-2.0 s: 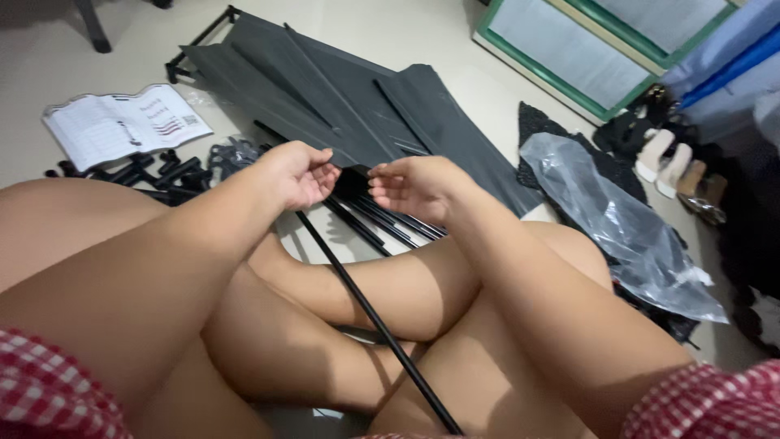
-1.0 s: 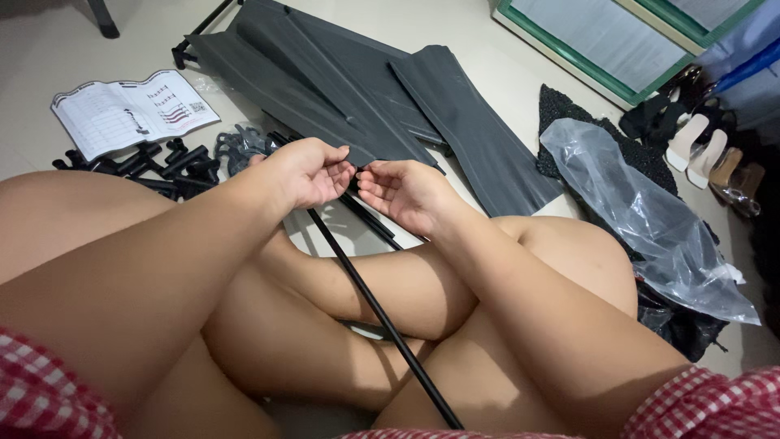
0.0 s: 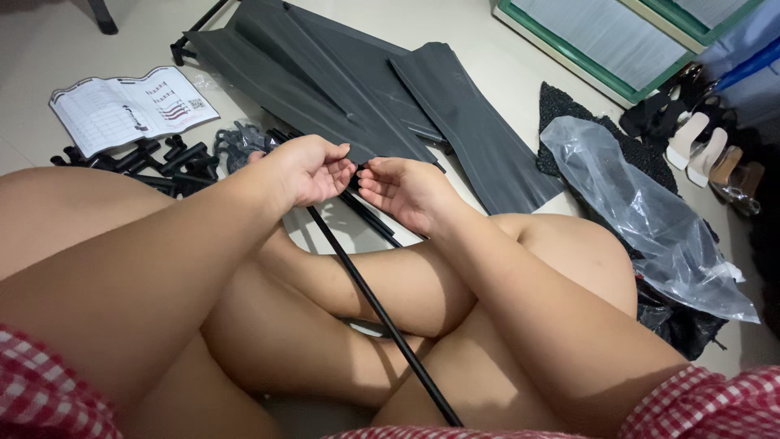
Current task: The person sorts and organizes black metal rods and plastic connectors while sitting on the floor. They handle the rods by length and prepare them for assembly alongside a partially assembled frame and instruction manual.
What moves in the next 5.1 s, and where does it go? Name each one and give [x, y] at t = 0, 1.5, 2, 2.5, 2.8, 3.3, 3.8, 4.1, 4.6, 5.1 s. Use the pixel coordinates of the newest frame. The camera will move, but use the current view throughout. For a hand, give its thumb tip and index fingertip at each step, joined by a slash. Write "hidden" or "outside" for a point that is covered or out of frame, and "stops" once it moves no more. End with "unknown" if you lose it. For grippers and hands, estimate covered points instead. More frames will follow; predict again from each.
dark gray fabric shelf panel: [311, 93] [313, 91] [307, 90] [305, 89] [303, 89] [302, 88] [310, 91] [327, 95] [326, 91] [333, 100]
long black metal rod: [375, 305] [384, 308] [469, 319] [515, 318] [506, 312] [501, 312] [501, 311] [512, 306] [454, 247] [359, 178]
left hand: [346, 147]/[348, 153] [363, 137]/[366, 147] [361, 129]/[366, 143] [360, 139]/[364, 144] [359, 137]/[362, 149] [359, 138]/[363, 149] [359, 139]/[364, 149] [365, 150]/[367, 157] [347, 133]/[347, 141] [338, 137]/[339, 142]
right hand: [378, 162]/[370, 164] [350, 247]/[365, 243] [416, 275]/[428, 271] [519, 324]/[508, 323] [498, 314]/[496, 311] [487, 321]/[502, 317] [451, 258]/[452, 258] [390, 188]/[393, 197] [468, 263]/[451, 282] [399, 230]/[393, 257]

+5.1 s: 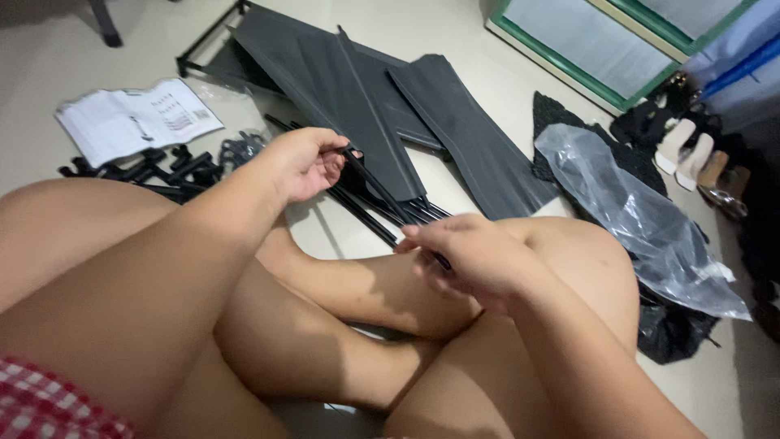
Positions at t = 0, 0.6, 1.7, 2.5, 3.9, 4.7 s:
dark gray fabric shelf panel: [339, 104] [343, 102] [351, 103] [349, 101] [348, 90] [354, 97]
long black metal rod: [369, 178] [356, 173] [342, 180] hidden hidden hidden
left hand: [343, 140]/[345, 145] [352, 159]/[354, 171] [338, 173]/[344, 181] [346, 147]/[360, 149] [376, 143]/[379, 146] [360, 154]/[362, 157]
right hand: [410, 229]/[403, 255] [346, 181]/[349, 204] [333, 185]/[338, 205] [309, 253]/[327, 260] [253, 205]/[250, 206] [394, 165]/[387, 155]

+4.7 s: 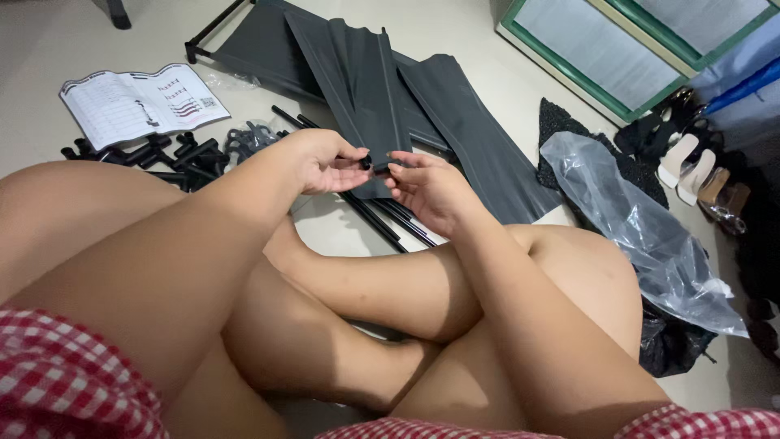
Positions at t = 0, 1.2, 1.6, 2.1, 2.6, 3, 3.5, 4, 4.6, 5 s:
black plastic connector: [383, 168] [385, 163] [375, 174] [372, 163] [370, 164] [368, 166] [367, 164] [368, 166] [366, 170] [362, 164]
left hand: [362, 152]/[364, 155] [338, 177]/[333, 178] [363, 147]/[362, 154] [361, 142]/[363, 146] [360, 142]/[365, 143] [363, 138]/[363, 146] [362, 134]/[361, 142] [359, 142]/[364, 144] [362, 143]/[362, 149] [361, 134]/[360, 148]
right hand: [395, 166]/[388, 155] [400, 159]/[391, 155] [376, 179]/[379, 166] [378, 176]/[376, 160] [377, 173]/[373, 161] [372, 173]/[369, 164] [373, 169]/[367, 161] [373, 171]/[371, 165] [370, 176]/[369, 171] [362, 179]/[371, 168]

